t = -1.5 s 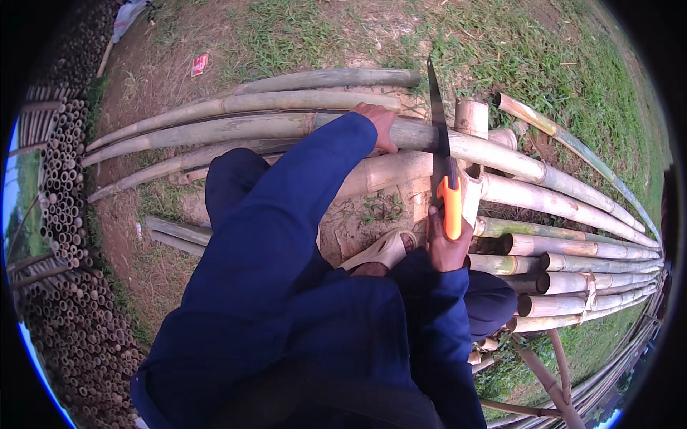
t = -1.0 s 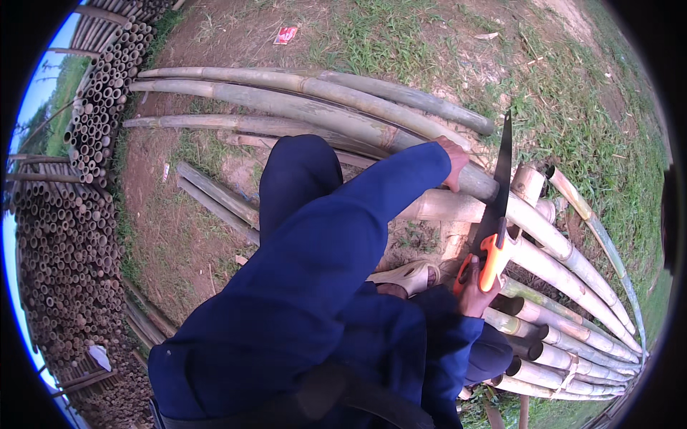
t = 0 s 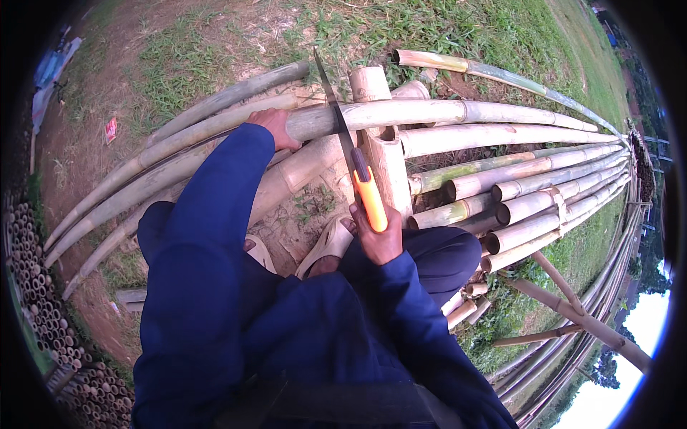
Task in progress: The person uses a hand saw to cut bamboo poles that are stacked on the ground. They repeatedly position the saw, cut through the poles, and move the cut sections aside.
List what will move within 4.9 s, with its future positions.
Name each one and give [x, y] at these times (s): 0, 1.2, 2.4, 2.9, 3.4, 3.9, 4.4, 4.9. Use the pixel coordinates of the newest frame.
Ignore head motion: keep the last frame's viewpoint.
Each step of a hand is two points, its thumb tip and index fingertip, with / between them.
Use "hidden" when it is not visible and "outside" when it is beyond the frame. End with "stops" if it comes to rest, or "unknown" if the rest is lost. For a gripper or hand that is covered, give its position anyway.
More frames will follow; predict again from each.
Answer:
hand saw with orange handle: [354, 159] [358, 168] [358, 127] [355, 123] [359, 143] [361, 151] [362, 168] [366, 196]
long pale bamboo pole: [403, 112] [407, 114] [416, 91] stops
left hand: [297, 146]/[284, 123] [298, 148]/[285, 126] [296, 122]/[282, 99] stops
right hand: [355, 213]/[358, 214] [357, 232]/[360, 220] [355, 197]/[360, 198] [352, 187]/[355, 186] [356, 205]/[359, 203] [356, 210]/[360, 207] [360, 226]/[362, 218] [363, 248]/[367, 240]

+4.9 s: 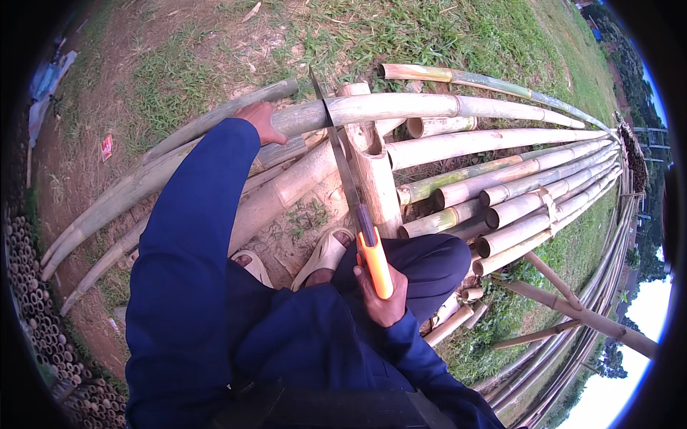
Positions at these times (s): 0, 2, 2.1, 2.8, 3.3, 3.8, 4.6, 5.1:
hand saw with orange handle: [357, 209] [528, 282] [512, 313] hidden hidden hidden hidden hidden
long pale bamboo pole: [403, 105] [455, 95] stops
thin split bamboo strip: hidden [262, 139] [262, 139] [179, 171] [124, 211] [93, 264] [187, 244] [206, 247]
left hand: [284, 142]/[273, 116] [241, 146]/[235, 146] [232, 145]/[231, 142] [221, 141]/[222, 140] [231, 162]/[216, 143] [197, 198]/[177, 174] [206, 232]/[197, 223] [233, 177]/[226, 154]
right hand: [356, 260]/[360, 251] [501, 304]/[507, 303] [475, 317]/[479, 320] [391, 321]/[401, 321] [480, 206]/[496, 194] [268, 173]/[281, 156] [295, 188]/[300, 174] [312, 209]/[306, 190]

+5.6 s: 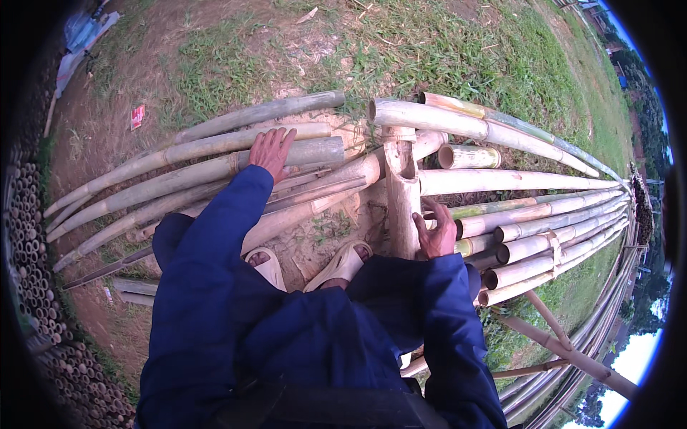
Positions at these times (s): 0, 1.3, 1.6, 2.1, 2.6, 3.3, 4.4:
long pale bamboo pole: [483, 130] [493, 135] [449, 136] [357, 158] [380, 158] [269, 164] [242, 186]
thin split bamboo strip: [268, 205] [268, 205] [268, 205] [268, 205] [268, 205] [268, 205] [235, 220]
left hand: [287, 169]/[293, 132] [383, 132]/[383, 103] [303, 146]/[303, 117] [110, 189]/[116, 155] [354, 172]/[355, 136] [301, 180]/[300, 153] [167, 189]/[161, 186]
right hand: [414, 215]/[424, 198] [396, 209]/[412, 208] [410, 205]/[423, 208] [414, 201]/[428, 204] [436, 213]/[431, 207] [442, 209]/[444, 202] [323, 210]/[319, 186]

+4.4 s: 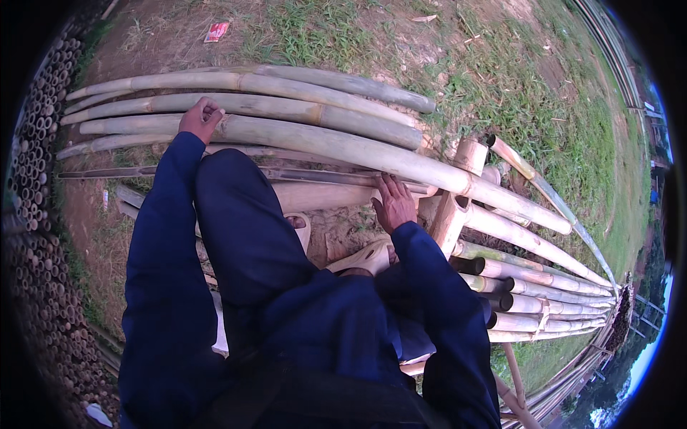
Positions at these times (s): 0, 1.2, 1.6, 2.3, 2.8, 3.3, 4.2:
thin split bamboo strip: [284, 175] [220, 123] [227, 114] [352, 140] [416, 161] [355, 142] [247, 131]
left hand: [223, 114]/[217, 109] [201, 104]/[203, 102] [271, 87]/[263, 92] [301, 122]/[304, 123] [389, 171]/[395, 128] [383, 175]/[388, 149] [291, 158]/[300, 133]
right hand: [374, 199]/[379, 176] [432, 170]/[430, 143] [509, 181]/[512, 160] [507, 196]/[510, 181] [488, 197]/[491, 181] [480, 203]/[495, 172] [420, 187]/[430, 160]

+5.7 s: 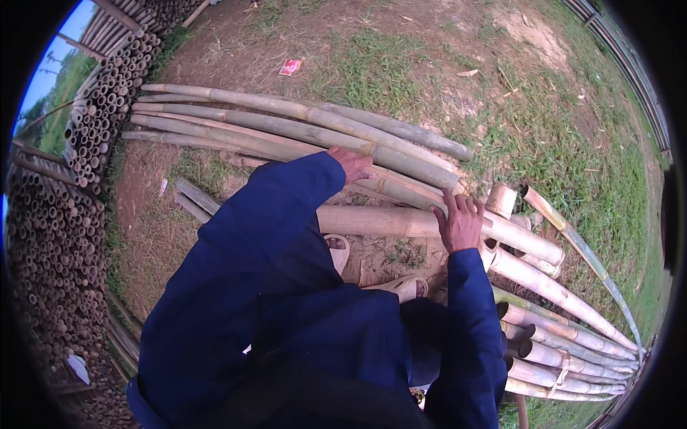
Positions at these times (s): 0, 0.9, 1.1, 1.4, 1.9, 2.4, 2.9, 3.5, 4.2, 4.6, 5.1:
long pale bamboo pole: [376, 184] [376, 184] [376, 184] [376, 184] [376, 184] [376, 184] [305, 159] [281, 150] [300, 154] [310, 157] [313, 161]
thin split bamboo strip: [317, 151] [249, 181] [350, 217] [336, 210] [243, 177] stops
left hand: [371, 178]/[360, 165] [376, 224]/[372, 205] [377, 198]/[368, 190] [331, 118]/[324, 124] [271, 163]/[276, 157] [280, 162]/[291, 160] [334, 175]/[324, 158] [293, 151]/[285, 149] [278, 153]/[283, 169] [287, 146]/[292, 160] [287, 148]/[291, 160]
right hand: [435, 211]/[447, 188] [438, 231]/[449, 222] [430, 246]/[442, 234] [424, 238]/[435, 225] [414, 230]/[420, 222] [427, 246]/[435, 237] [371, 195]/[373, 155] [417, 209]/[415, 178] [503, 239]/[507, 214] [501, 253]/[506, 226] [497, 253]/[502, 225]

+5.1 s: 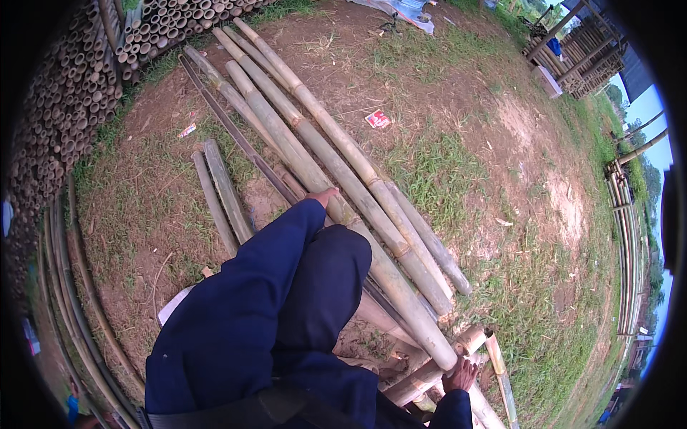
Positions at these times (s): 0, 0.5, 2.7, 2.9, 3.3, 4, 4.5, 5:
long pale bamboo pole: [346, 214] [349, 217] hidden hidden hidden hidden [620, 334] [523, 212]

